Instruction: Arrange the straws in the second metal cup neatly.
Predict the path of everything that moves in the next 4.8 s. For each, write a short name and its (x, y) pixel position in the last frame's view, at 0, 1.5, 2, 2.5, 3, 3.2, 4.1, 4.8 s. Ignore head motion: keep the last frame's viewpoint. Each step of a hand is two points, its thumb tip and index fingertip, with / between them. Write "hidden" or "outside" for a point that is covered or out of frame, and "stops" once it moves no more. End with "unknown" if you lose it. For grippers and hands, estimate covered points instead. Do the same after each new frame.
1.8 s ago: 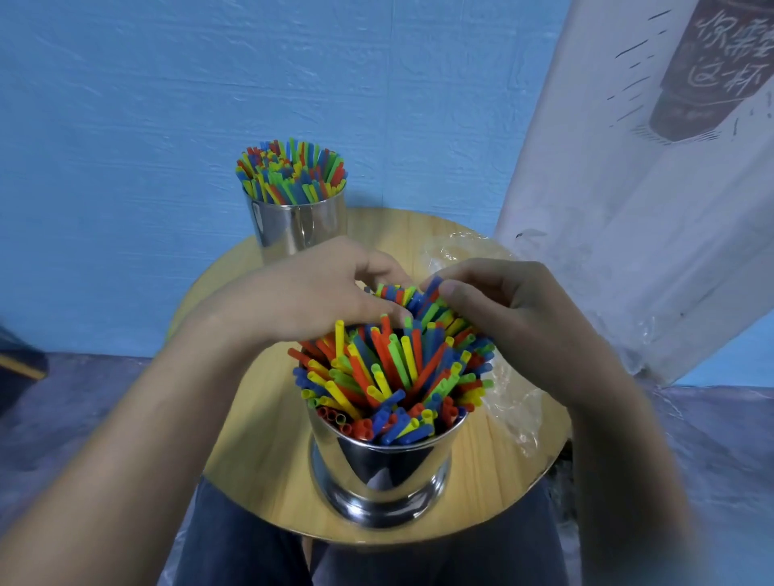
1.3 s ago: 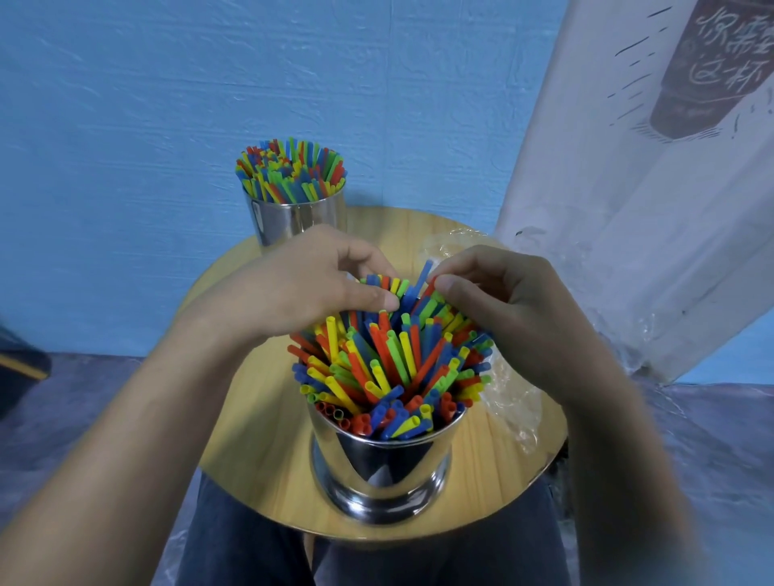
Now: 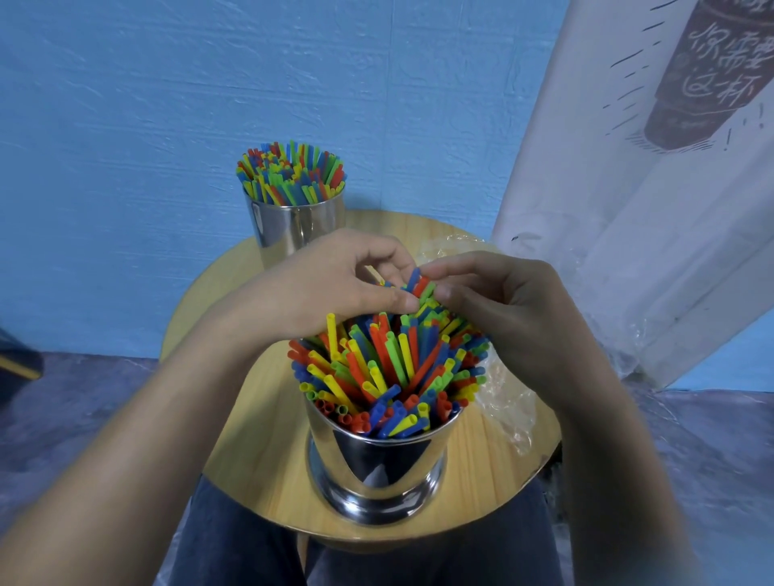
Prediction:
red straw: (417, 292) (419, 282) (372, 182) (528, 236) (422, 298) (416, 305) hidden hidden
yellow straw: hidden hidden hidden hidden (391, 302) (391, 302) (387, 262) (339, 213)
left hand: (421, 300)/(414, 290) (438, 275)/(439, 270) (336, 153)/(338, 151) (401, 275)/(417, 266) (387, 311)/(410, 283) (373, 311)/(398, 292) (392, 219)/(404, 200) (264, 139)/(256, 131)
right hand: (445, 285)/(424, 279) (443, 244)/(449, 238) (447, 257)/(438, 244) (605, 199)/(578, 203) (450, 252)/(452, 243) (432, 276)/(421, 293) (440, 260)/(419, 260) (429, 273)/(417, 269)

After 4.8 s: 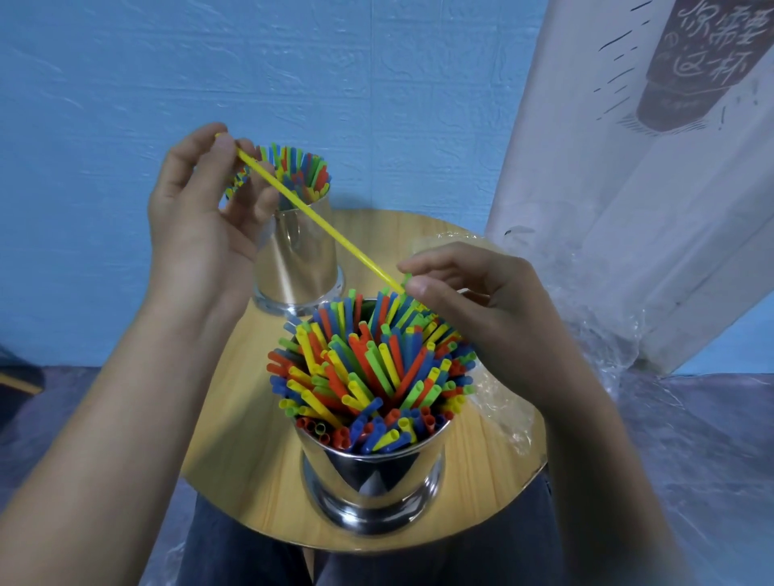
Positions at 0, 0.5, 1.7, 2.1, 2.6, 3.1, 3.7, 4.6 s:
shiny metal cup: (371, 477) (371, 477) (371, 477) (371, 477) (371, 477) (371, 477) (371, 477) (363, 491)
yellow straw: (318, 219) (397, 220) (536, 223) (435, 272) (408, 308) (408, 308) hidden hidden
blue straw: hidden hidden hidden (359, 286) (350, 223) (494, 209) (418, 284) hidden
left hand: (235, 146)/(226, 138) (289, 209)/(287, 212) (381, 300)/(392, 285) (368, 249)/(362, 229) (246, 153)/(225, 151) (350, 246)/(351, 239) (367, 288)/(387, 289) (402, 323)/(413, 287)
right hand: (412, 278)/(399, 274) (477, 232)/(475, 207) (606, 189)/(593, 182) (461, 238)/(486, 196) (415, 280)/(406, 251) (564, 197)/(540, 197) (442, 241)/(453, 224) (435, 306)/(413, 319)

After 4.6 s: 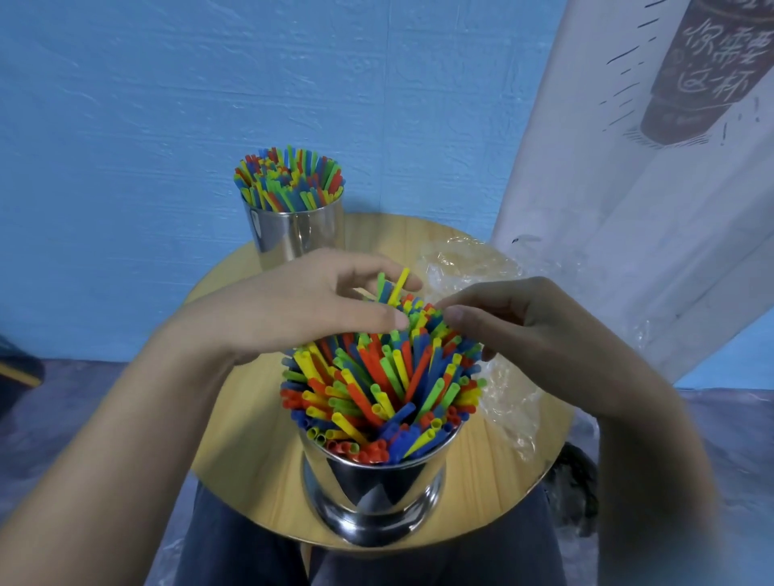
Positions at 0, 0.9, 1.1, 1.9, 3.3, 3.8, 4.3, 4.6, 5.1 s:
bunch of colorful straws: (381, 381) (377, 378) (376, 377) (391, 364) (384, 360) (384, 357) stops
shiny metal cup: (374, 488) (371, 485) (369, 484) (380, 476) (372, 464) (371, 459) (368, 450) stops
left hand: (417, 325)/(428, 290) (414, 323)/(408, 307) (402, 318)/(397, 324) (407, 311)/(396, 304) (394, 302)/(404, 294) (390, 301)/(413, 287) (383, 298)/(396, 261) (377, 295)/(399, 294) (372, 302)/(411, 310)
right hand: (450, 309)/(426, 321) (447, 306)/(426, 309) (446, 307)/(424, 311) (462, 282)/(435, 299) (441, 281)/(423, 288) (450, 277)/(435, 287) (443, 279)/(421, 272) (440, 279)/(412, 285) (425, 286)/(416, 291)

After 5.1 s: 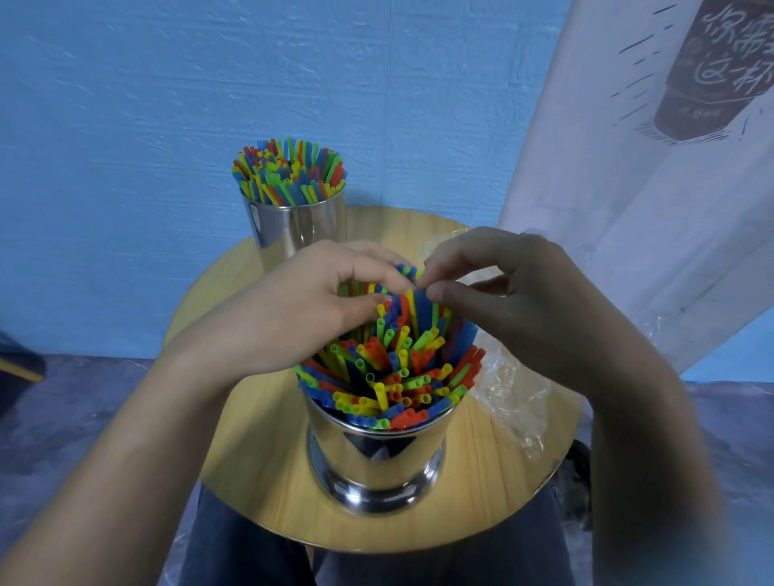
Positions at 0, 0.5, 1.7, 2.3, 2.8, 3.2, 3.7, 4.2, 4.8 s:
blue straw: hidden hidden (446, 283) (386, 192) (513, 218) (473, 273) hidden hidden hidden
left hand: (377, 300)/(418, 309) (428, 302)/(431, 308) (451, 284)/(450, 284) (300, 146)/(312, 158) (370, 233)/(385, 236) (381, 286)/(408, 279) (403, 298)/(408, 293) (391, 286)/(407, 279) (345, 287)/(371, 286)
right hand: (432, 284)/(423, 289) (431, 283)/(423, 288) (447, 227)/(457, 229) (443, 250)/(433, 236) (595, 183)/(561, 194) (506, 218)/(501, 204) (441, 278)/(437, 290) (451, 275)/(438, 275) (454, 298)/(427, 286)

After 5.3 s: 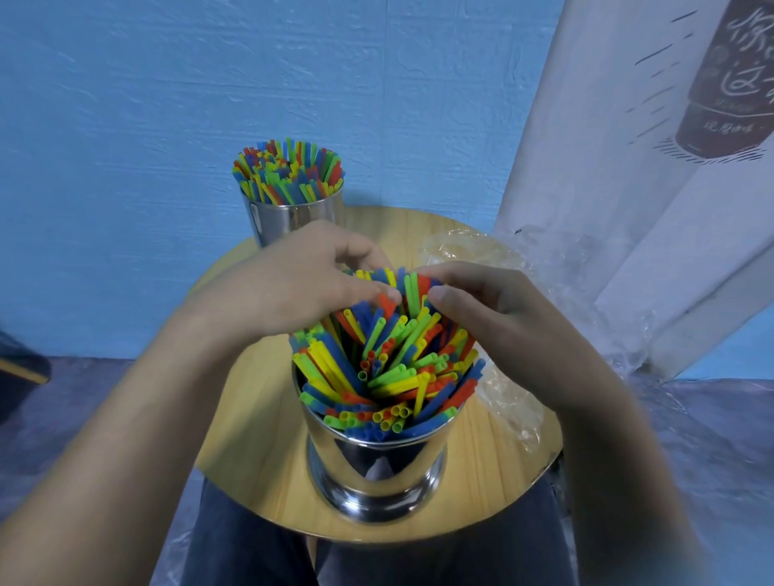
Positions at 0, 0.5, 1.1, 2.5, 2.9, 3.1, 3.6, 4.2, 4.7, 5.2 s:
red straw: hidden hidden hidden (378, 217) (505, 219) (497, 228) (476, 253) hidden hidden hidden
left hand: (403, 294)/(397, 294) (400, 292)/(407, 284) (396, 292)/(398, 285) (259, 156)/(276, 149) (364, 262)/(386, 249) (362, 265)/(389, 262) (375, 282)/(399, 267) (388, 295)/(397, 278) (408, 278)/(403, 277) (274, 109)/(279, 111)
right hand: (436, 290)/(405, 294) (437, 289)/(409, 295) (440, 277)/(416, 283) (452, 261)/(441, 244) unknown

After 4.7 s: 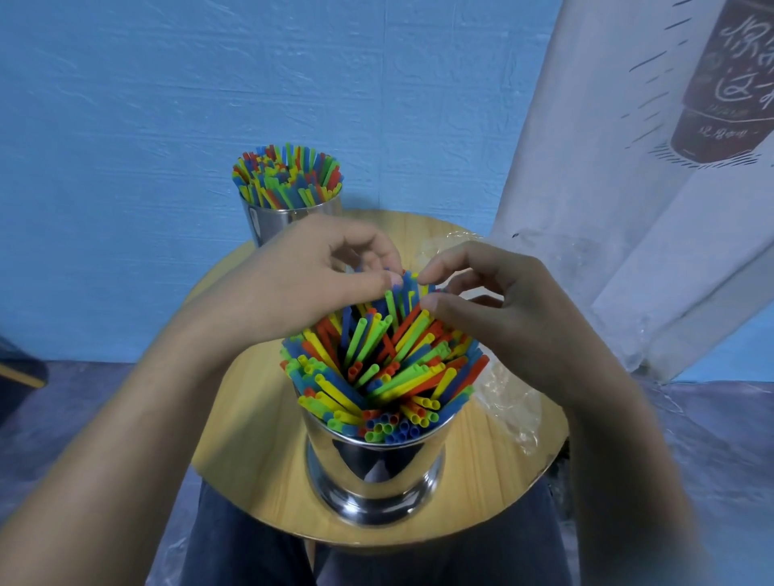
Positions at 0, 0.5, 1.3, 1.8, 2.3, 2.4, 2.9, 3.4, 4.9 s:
green straw: hidden (359, 209) (529, 238) (443, 279) hidden hidden hidden hidden hidden
blue straw: hidden hidden hidden hidden hidden hidden (386, 250) (357, 204) (445, 281)
left hand: (406, 282)/(401, 281) (273, 115)/(279, 117) (398, 284)/(397, 280) (382, 256)/(394, 278) (400, 288)/(396, 287) (402, 290)/(397, 289) (375, 202)/(375, 211) (264, 119)/(271, 137) (299, 125)/(306, 121)
right hand: (424, 298)/(423, 294) (440, 267)/(428, 251) (579, 196)/(552, 202) (451, 254)/(480, 212) (431, 288)/(429, 291) (428, 292)/(429, 298) (443, 279)/(430, 289) (453, 269)/(438, 257) (461, 249)/(477, 240)

